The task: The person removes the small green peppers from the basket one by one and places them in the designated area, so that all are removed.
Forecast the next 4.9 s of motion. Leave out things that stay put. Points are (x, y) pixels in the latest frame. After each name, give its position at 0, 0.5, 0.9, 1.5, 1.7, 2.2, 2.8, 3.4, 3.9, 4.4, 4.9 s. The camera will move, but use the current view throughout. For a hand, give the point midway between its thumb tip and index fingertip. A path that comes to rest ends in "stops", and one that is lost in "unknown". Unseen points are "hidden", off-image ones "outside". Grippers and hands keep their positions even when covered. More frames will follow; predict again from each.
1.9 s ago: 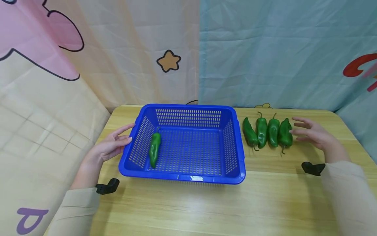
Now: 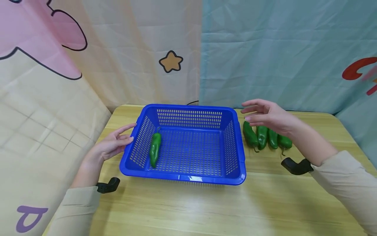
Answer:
right hand: (244, 112) (224, 116) (206, 121) (188, 126) (185, 128) (175, 135) (165, 136) (158, 140) (155, 141) (152, 143) (149, 144)

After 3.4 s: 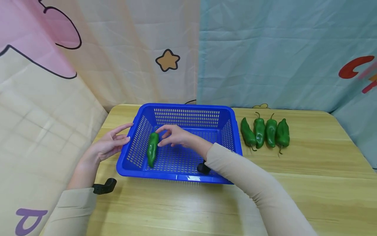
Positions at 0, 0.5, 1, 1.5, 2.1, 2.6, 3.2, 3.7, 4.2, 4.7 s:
small green pepper: (153, 148) (153, 148) (153, 148) (152, 149) (152, 149) (152, 148) (151, 146) (152, 142) (153, 140) (155, 137)
right hand: (155, 140) (152, 141) (149, 143) (147, 144) (147, 144) (147, 143) (146, 140) (148, 136) (148, 134) (152, 131)

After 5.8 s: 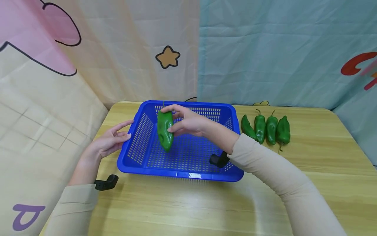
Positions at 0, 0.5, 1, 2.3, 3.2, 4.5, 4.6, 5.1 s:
small green pepper: (166, 129) (175, 126) (186, 123) (224, 115) (247, 115) (296, 115) (299, 118) (310, 128)
right hand: (163, 121) (174, 117) (186, 114) (227, 106) (250, 104) (303, 107) (306, 110) (317, 122)

